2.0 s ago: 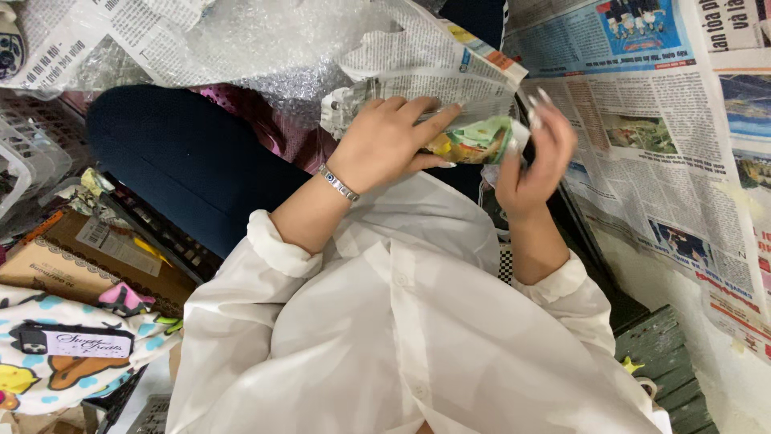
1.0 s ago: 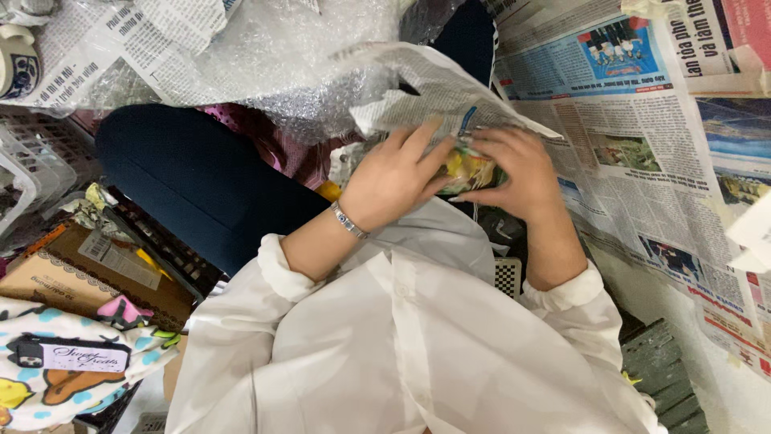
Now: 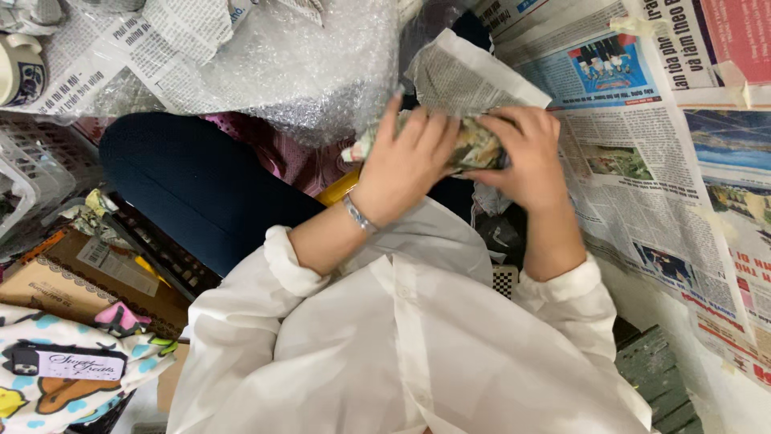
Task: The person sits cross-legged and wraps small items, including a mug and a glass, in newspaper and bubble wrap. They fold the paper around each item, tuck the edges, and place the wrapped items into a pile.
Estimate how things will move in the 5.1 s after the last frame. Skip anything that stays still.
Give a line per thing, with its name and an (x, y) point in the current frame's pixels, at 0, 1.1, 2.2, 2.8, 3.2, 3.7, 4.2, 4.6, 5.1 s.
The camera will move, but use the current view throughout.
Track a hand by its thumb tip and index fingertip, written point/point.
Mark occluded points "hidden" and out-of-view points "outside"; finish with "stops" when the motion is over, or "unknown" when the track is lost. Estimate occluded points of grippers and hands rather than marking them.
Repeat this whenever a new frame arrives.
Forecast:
glass rolled in colorful newspaper: (460, 145) (456, 87) (427, 165) (352, 169) (363, 183) (361, 188) (365, 201) (365, 191) (366, 192)
left hand: (454, 165)/(455, 110) (432, 124)/(455, 50) (392, 174)/(391, 137) (376, 213)/(376, 156) (369, 225)/(390, 180) (362, 226)/(393, 176) (361, 237)/(395, 188) (368, 227)/(393, 183) (370, 222)/(393, 178)
right hand: (469, 176)/(482, 122) (471, 124)/(482, 58) (453, 106)/(426, 140) (369, 164)/(360, 143) (366, 182)/(388, 172) (370, 193)/(377, 175) (380, 229)/(318, 145) (371, 189)/(329, 148) (369, 175)/(333, 143)

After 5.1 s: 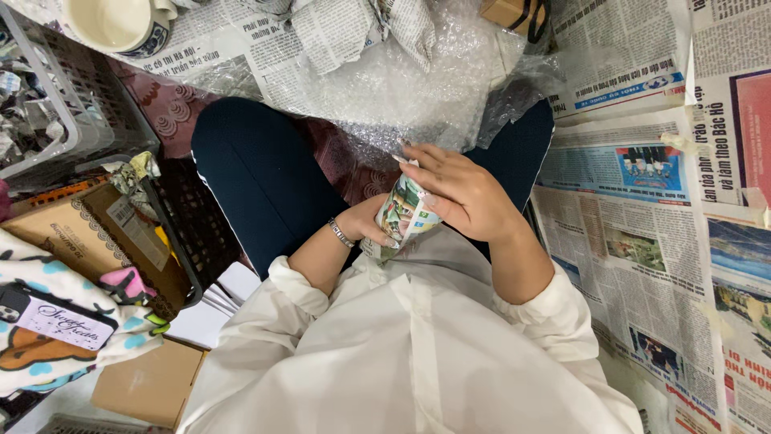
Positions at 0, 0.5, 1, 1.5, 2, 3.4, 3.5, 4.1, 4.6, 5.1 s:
glass rolled in colorful newspaper: (404, 215) (407, 204) (407, 200) (405, 198) (405, 198) (466, 151) (489, 153) (486, 210) (483, 210) (475, 204)
left hand: (389, 243)/(419, 212) (395, 235)/(421, 200) (399, 231)/(420, 195) (397, 230)/(420, 194) (402, 230)/(420, 190) (485, 174)/(504, 151) (485, 176)/(515, 165) (500, 254)/(493, 163) (500, 233)/(509, 191) (493, 227)/(490, 176)
right hand: (427, 199)/(406, 163) (431, 174)/(412, 149) (432, 158)/(412, 145) (432, 158)/(411, 143) (427, 175)/(415, 144) (458, 204)/(516, 134) (465, 197)/(531, 139) (496, 207)/(505, 176) (515, 230)/(531, 189) (451, 216)/(504, 175)

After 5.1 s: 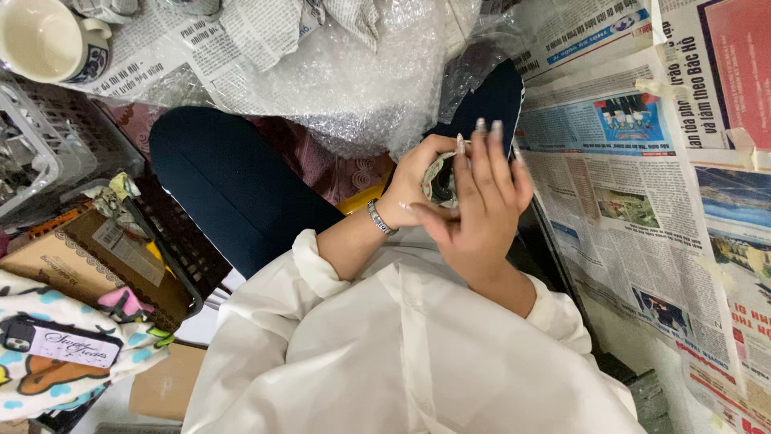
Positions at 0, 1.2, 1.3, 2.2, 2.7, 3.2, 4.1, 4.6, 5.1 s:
glass rolled in colorful newspaper: (443, 181) (454, 184) (457, 186) (452, 190) (452, 181) (451, 174) (384, 167) (368, 162) (369, 163)
left hand: (468, 201)/(458, 148) (470, 207)/(470, 152) (475, 209)/(472, 158) (458, 231)/(474, 165) (440, 151)/(458, 108) (378, 151)/(408, 111) (401, 200)/(366, 163) (385, 191)/(371, 182) (373, 222)/(344, 220)
right hand: (417, 198)/(465, 146) (472, 214)/(447, 200) (496, 220)/(451, 200) (465, 202)/(449, 189) (436, 215)/(453, 171) (426, 182)/(460, 165) (404, 108)/(372, 122) (409, 103)/(371, 114) (387, 95)/(349, 111)

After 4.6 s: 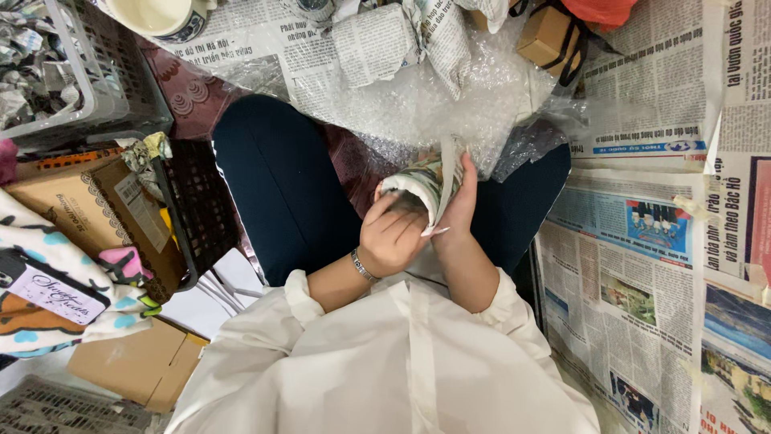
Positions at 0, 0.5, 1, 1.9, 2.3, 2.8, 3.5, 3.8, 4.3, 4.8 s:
glass rolled in colorful newspaper: (422, 193) (419, 193) (288, 127) (234, 61) (248, 70) (281, 106) (340, 134) outside outside outside
left hand: (433, 225)/(425, 214) (416, 251)/(397, 244) (321, 146)/(254, 106) (265, 76)/(181, 44) (238, 93)/(207, 68) (271, 134)/(247, 94) (318, 170)/(352, 86) outside outside outside
right hand: (472, 152)/(433, 150) (458, 140)/(419, 142) (324, 74)/(292, 86) (293, 35)/(304, 79) (331, 75)/(328, 86) (317, 155)/(317, 102) (345, 168)/(338, 104) (340, 6)/outside outside (318, 5)/outside

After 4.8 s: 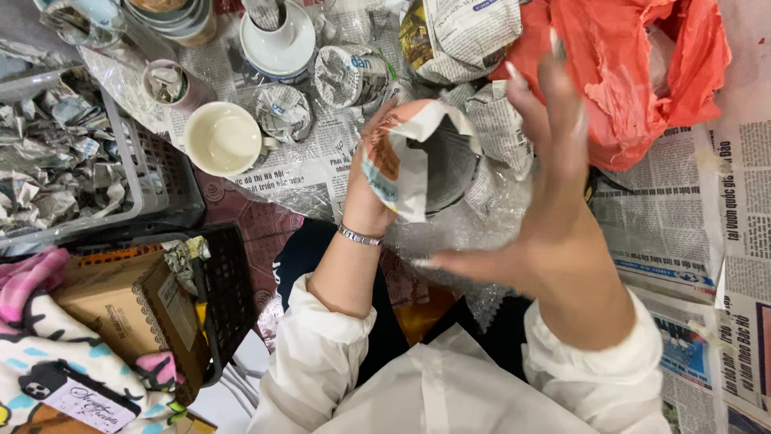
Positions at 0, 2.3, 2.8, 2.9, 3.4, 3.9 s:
glass rolled in colorful newspaper: (419, 157) (373, 61) (370, 76) (371, 81) (376, 78) (381, 76)
small newspaper bundle with blue lettering: (352, 77) (316, 92) (323, 98) (326, 108) (327, 115) (329, 137)
left hand: (384, 126)/(397, 101) (322, 95)/(275, 89) (328, 105)/(282, 96) (336, 113)/(305, 121) (334, 119)/(313, 124) (325, 145)/(314, 163)
right hand: (423, 262)/(533, 76) (369, 80)/(376, 35) (374, 102)/(366, 57) (372, 106)/(361, 63) unknown

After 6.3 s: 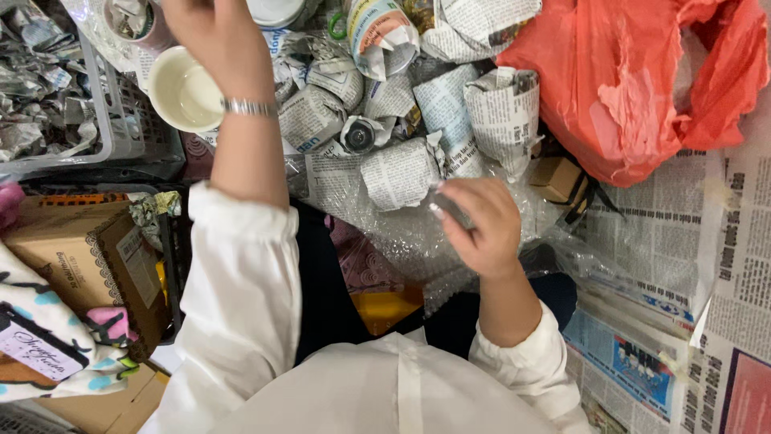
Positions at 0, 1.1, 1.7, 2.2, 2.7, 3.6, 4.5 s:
creased newspaper sheet with blue panel: hidden (470, 151) (480, 142) (496, 165) (446, 121) (454, 152) (522, 135)
right hand: (436, 209)/(443, 184) (535, 174)/(527, 164) (545, 181)/(542, 156) (562, 174)/(558, 156) (440, 210)/(482, 155) (605, 175)/(580, 185) (640, 180)/(624, 147)

